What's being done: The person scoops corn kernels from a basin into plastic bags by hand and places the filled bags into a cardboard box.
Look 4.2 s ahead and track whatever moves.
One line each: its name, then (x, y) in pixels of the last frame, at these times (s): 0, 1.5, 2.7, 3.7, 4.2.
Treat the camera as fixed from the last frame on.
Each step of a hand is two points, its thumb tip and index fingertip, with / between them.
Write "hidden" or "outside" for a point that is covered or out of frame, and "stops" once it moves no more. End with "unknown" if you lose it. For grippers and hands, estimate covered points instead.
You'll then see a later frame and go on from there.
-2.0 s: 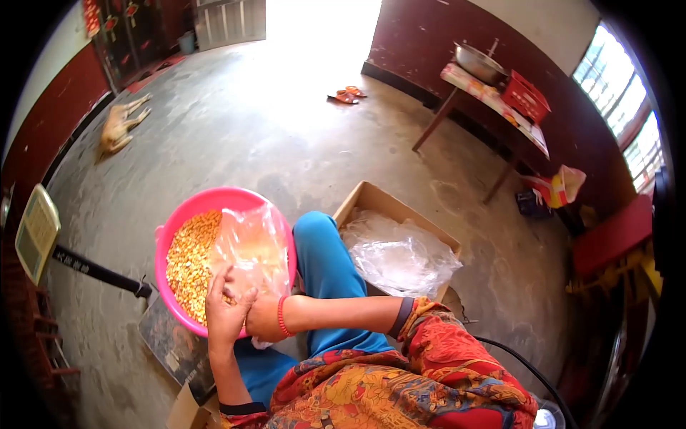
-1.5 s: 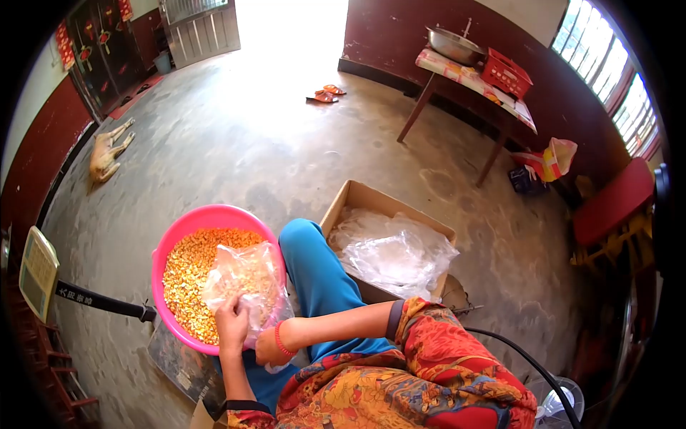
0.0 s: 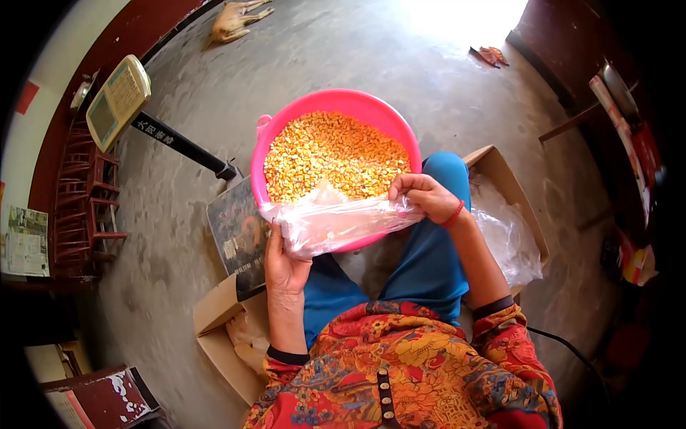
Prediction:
clear plastic bag: (339, 222) (363, 240) (350, 210) (354, 206) (355, 206)
left hand: (273, 221)/(288, 212) (337, 239)/(343, 228) (312, 211)/(334, 223) (326, 212)/(333, 210) (329, 211)/(334, 209)
right hand: (408, 201)/(394, 199) (365, 192)/(359, 182) (361, 214)/(357, 208) (366, 193)/(366, 203) (368, 194)/(367, 203)

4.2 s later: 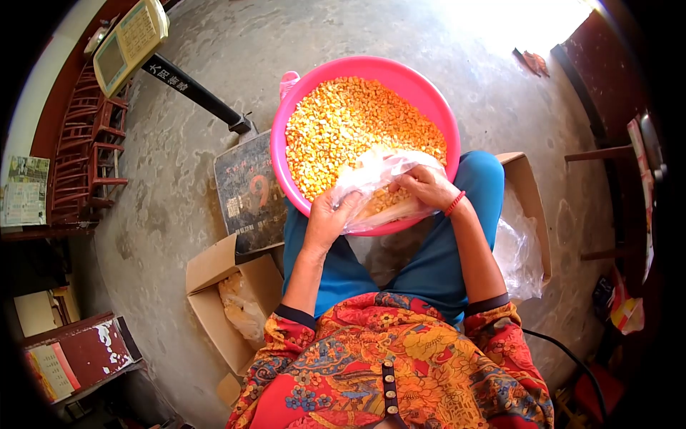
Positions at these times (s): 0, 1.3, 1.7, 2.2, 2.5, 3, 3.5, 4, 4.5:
clear plastic bag: (384, 190) (348, 188) (352, 187) (364, 193) (367, 181) (357, 178) stops
left hand: (356, 191)/(361, 190) (304, 175)/(282, 149) (355, 198)/(371, 178) (332, 208)/(344, 182) (345, 192)/(352, 178) (311, 179)/(319, 153) (322, 168)/(294, 146) (333, 165)/(322, 158) (319, 162)/(313, 154)
right hand: (399, 180)/(396, 188) (369, 203)/(360, 183) (365, 213)/(360, 195) (389, 177)/(382, 139) (369, 191)/(356, 170) (388, 190)/(368, 153) (373, 176)/(356, 152) (369, 170)/(351, 133) (351, 186)/(338, 150)

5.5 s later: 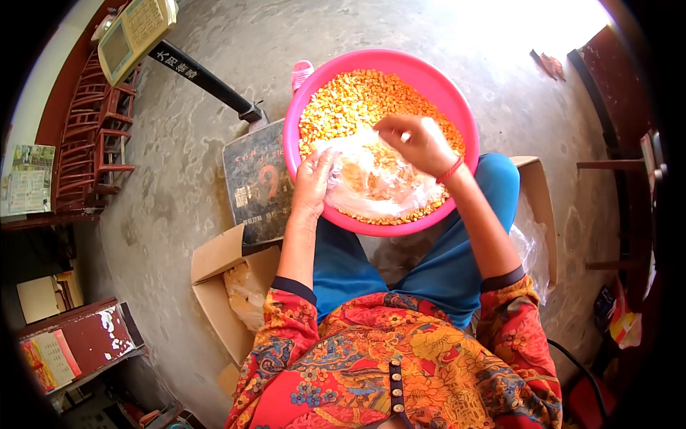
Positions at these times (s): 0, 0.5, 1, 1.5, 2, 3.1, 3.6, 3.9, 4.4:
handful of yellow corn kernels: hidden (392, 115) (393, 113) (371, 168) stops
left hand: (327, 150)/(333, 146) (339, 157)/(340, 150) (339, 154)/(339, 147) (333, 151)/(335, 143) (324, 153)/(333, 150) (334, 151)/(336, 144) stops
right hand: (383, 135)/(379, 129) (387, 118)/(387, 105) (385, 89)/(375, 100) (384, 111)/(377, 110) (394, 119)/(392, 108) (356, 150)/(346, 157) (418, 106)/(413, 102) (404, 120)/(404, 116) (403, 103)/(398, 107)

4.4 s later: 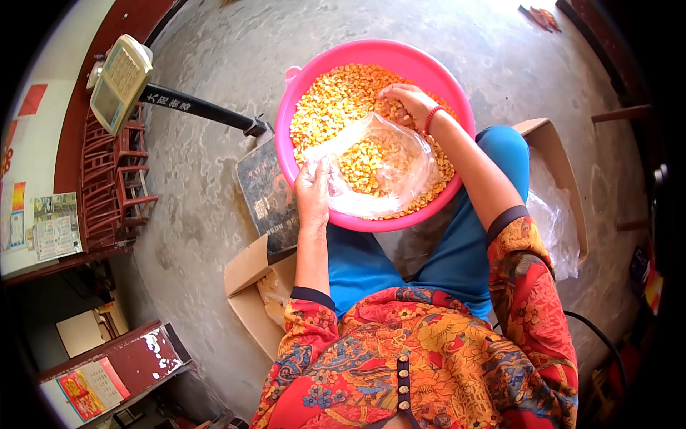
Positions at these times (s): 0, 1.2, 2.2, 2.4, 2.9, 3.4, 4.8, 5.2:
right hand: (384, 92)/(380, 97) (402, 96)/(400, 92) (391, 89)/(389, 93) (391, 84)/(389, 90) (344, 123)/(343, 135) (382, 94)/(381, 95) (344, 128)/(343, 141) (361, 106)/(359, 108)

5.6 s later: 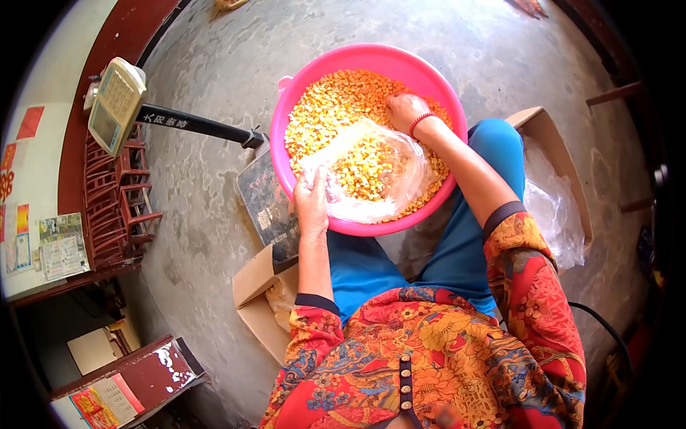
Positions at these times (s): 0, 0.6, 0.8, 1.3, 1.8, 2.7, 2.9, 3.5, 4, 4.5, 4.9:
right hand: (393, 110)/(392, 107) (378, 89)/(374, 97) (360, 88)/(354, 96) (343, 174)/(341, 175) (381, 101)/(373, 92) (359, 89)/(359, 97) (334, 123)/(335, 132) (378, 95)/(375, 94) (379, 117)/(376, 109) (365, 115)/(363, 121) (341, 102)/(341, 115)

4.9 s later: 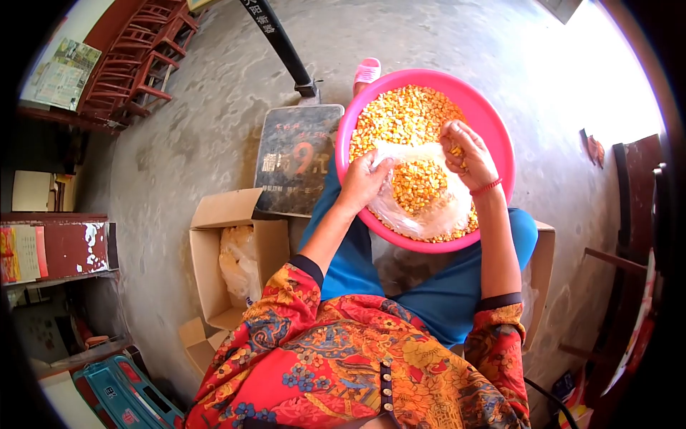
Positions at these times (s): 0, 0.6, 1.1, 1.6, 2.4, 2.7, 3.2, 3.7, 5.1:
left hand: (390, 160)/(389, 155) (390, 161)/(391, 156) (381, 153)/(384, 153) (386, 160)/(385, 154) (391, 164)/(386, 156) (392, 167)/(389, 162) (394, 167)/(388, 164) (392, 166)/(390, 164) (397, 176)/(391, 167)
right hand: (454, 125)/(447, 134) (434, 150)/(426, 150) (450, 134)/(447, 130) (457, 163)/(456, 150) (463, 163)/(470, 157) (457, 178)/(465, 165) (454, 180)/(461, 172) (452, 178)/(460, 174) (454, 178)/(455, 175)

